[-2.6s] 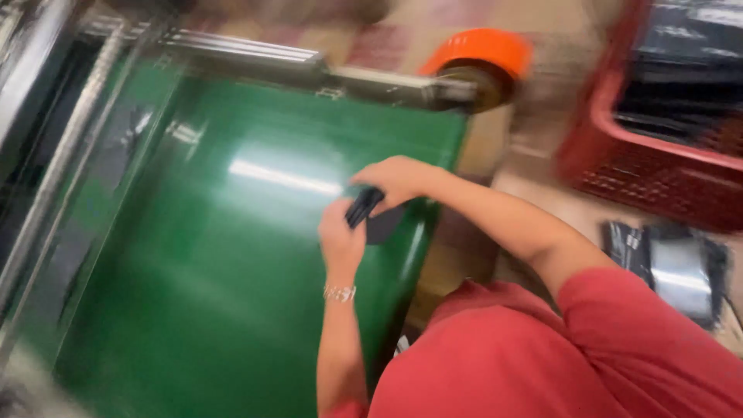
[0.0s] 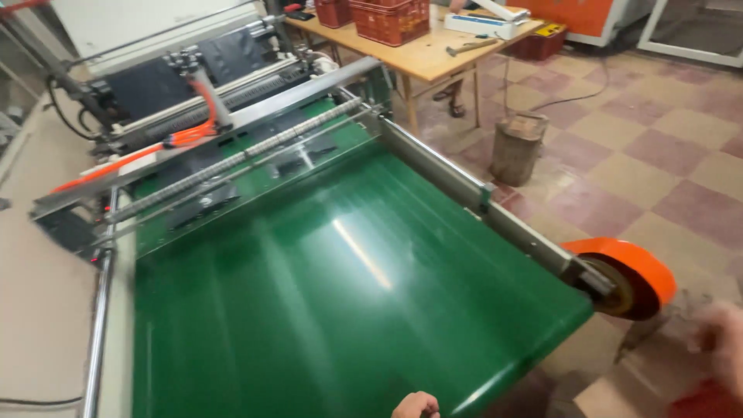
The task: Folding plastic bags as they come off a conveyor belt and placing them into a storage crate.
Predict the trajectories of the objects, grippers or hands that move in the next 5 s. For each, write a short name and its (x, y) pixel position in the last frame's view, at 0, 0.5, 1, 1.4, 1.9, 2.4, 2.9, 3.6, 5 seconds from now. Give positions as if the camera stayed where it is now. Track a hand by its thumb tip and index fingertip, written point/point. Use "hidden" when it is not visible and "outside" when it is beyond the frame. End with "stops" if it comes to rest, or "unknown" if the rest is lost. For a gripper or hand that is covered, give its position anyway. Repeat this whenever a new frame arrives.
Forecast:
black plastic bag: (304, 156) (304, 156) (304, 156) (304, 156) (304, 156) (304, 156) (304, 156) (404, 299) (398, 314)
right hand: (679, 345)/(679, 339) (416, 370)/(425, 350) (400, 392)/(421, 366) (407, 391)/(427, 369) (435, 371)/(447, 350) (458, 345)/(471, 324) (463, 337)/(474, 315) (477, 331)/(502, 320) (420, 264)/(429, 253)

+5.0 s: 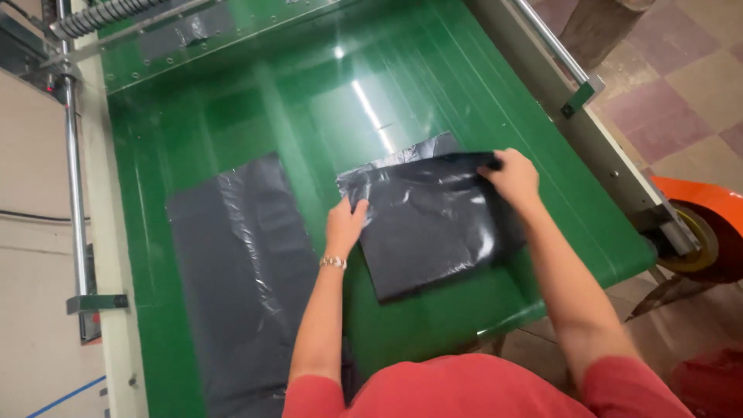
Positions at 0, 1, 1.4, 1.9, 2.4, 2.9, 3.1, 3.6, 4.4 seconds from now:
black plastic bag: (432, 221) (414, 205) (422, 233) (427, 245) (431, 234) (457, 234) stops
black plastic bag: (250, 290) (250, 290) (250, 290) (250, 290) (250, 290) (250, 290) (250, 290) (245, 293) (223, 298)
left hand: (361, 202)/(357, 210) (362, 205)/(389, 209) (355, 235)/(363, 230) (429, 252)/(415, 221) (406, 277)/(401, 278) (428, 234)/(419, 238) (408, 247)/(396, 237) (279, 375)/(278, 340) (205, 415)/(202, 410)
right hand: (475, 171)/(489, 159) (432, 159)/(429, 143) (486, 236)/(476, 231) (403, 237)/(401, 211) (425, 273)/(415, 244) (475, 250)/(472, 249) (494, 261)/(496, 259) (314, 361)/(300, 320) (321, 391)/(309, 369)

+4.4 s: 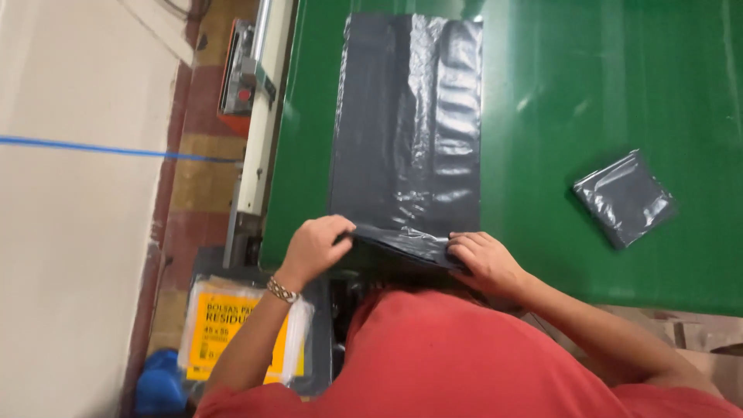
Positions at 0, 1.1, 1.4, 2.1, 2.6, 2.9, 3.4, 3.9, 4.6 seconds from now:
black plastic bag: (409, 139) (421, 93) (417, 92) (419, 112) (418, 111) (434, 140) (440, 152) (470, 153) (615, 208)
left hand: (351, 235)/(352, 230) (385, 36)/(371, 20) (358, 38)/(394, 64) (413, 100)/(408, 68) (375, 141)/(371, 133) (410, 179)/(401, 175) (417, 134)/(408, 135) (470, 137)/(458, 129) (626, 185)/(605, 180)
right hand: (449, 272)/(449, 248) (458, 51)/(472, 35) (459, 50)/(462, 23) (414, 92)/(421, 66) (427, 121)/(430, 90) (401, 189)/(398, 174) (450, 171)/(444, 176) (486, 169)/(486, 171) (639, 229)/(638, 233)

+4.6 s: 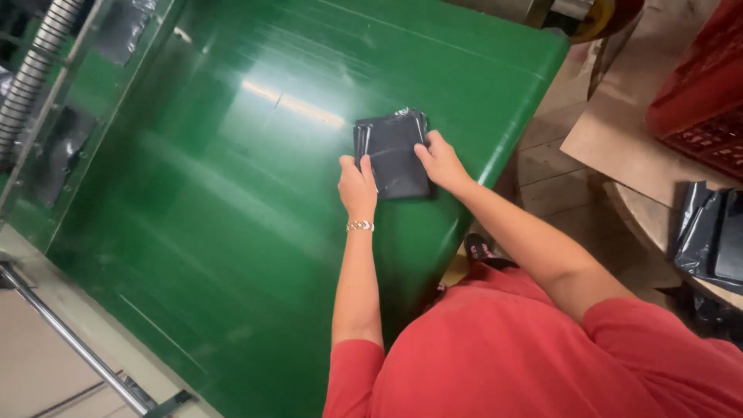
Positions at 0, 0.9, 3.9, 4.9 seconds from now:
left hand: (365, 155)/(358, 165) (386, 140)/(368, 144) (415, 219)/(409, 225) unknown
right hand: (418, 146)/(424, 144) (411, 138)/(413, 103) outside (418, 229)/(412, 219)

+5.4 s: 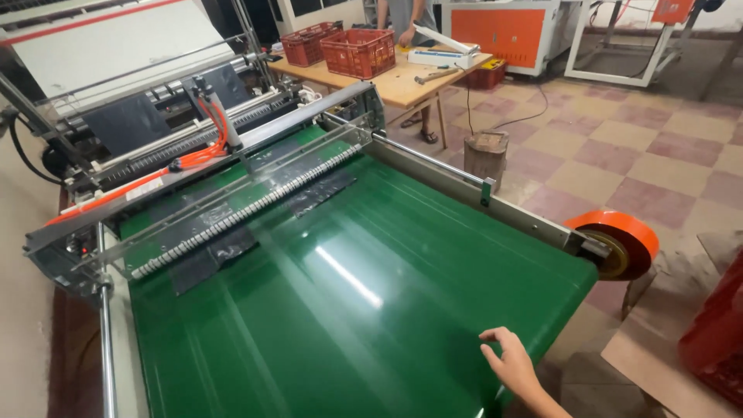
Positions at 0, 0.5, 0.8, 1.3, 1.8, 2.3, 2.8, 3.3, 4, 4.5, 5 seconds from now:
black plastic bag: (304, 176) (304, 176) (304, 176) (435, 297) (433, 286) (436, 302) (414, 308) (416, 298) (421, 317) (427, 319) (429, 317)
right hand: (484, 345)/(481, 337) (505, 329)/(505, 317) (511, 312)/(514, 297) (523, 313)/(539, 312) (526, 287)/(518, 267) (506, 297)/(516, 292) (426, 261)/(430, 256) (416, 264)/(419, 246) (471, 306)/(463, 303) (404, 326)/(401, 300) (438, 367)/(417, 339)

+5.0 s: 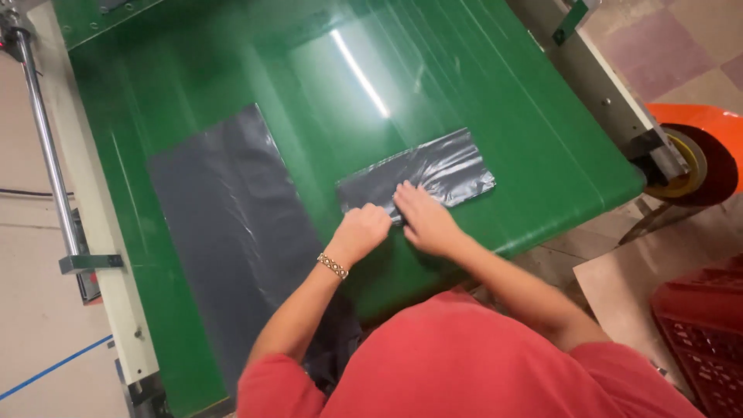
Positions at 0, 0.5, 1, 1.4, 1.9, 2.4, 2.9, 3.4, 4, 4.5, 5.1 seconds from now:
black plastic bag: (416, 178) (433, 185) stops
black plastic bag: (246, 250) (246, 250) (253, 233) (265, 236) (254, 231) (255, 214) (278, 194) (274, 197) (269, 218) (266, 211) (295, 228)
left hand: (383, 223)/(380, 226) (407, 190)/(395, 191) (368, 343)/(341, 290) (259, 366)/(257, 348) (230, 364)/(227, 353) (169, 283)/(172, 276) (169, 185)/(166, 190) (197, 186)/(189, 185) (176, 237)/(184, 232) (210, 270)/(207, 276) (244, 245)/(251, 249)
right hand: (407, 228)/(394, 196) (454, 204)/(449, 209) (371, 317)/(351, 280) (327, 336)/(320, 309) (311, 333)/(309, 310) (288, 234)/(283, 224) (259, 128)/(263, 113) (256, 137)/(260, 121) (277, 216)/(267, 218) (264, 253)/(237, 235) (305, 247)/(302, 254)

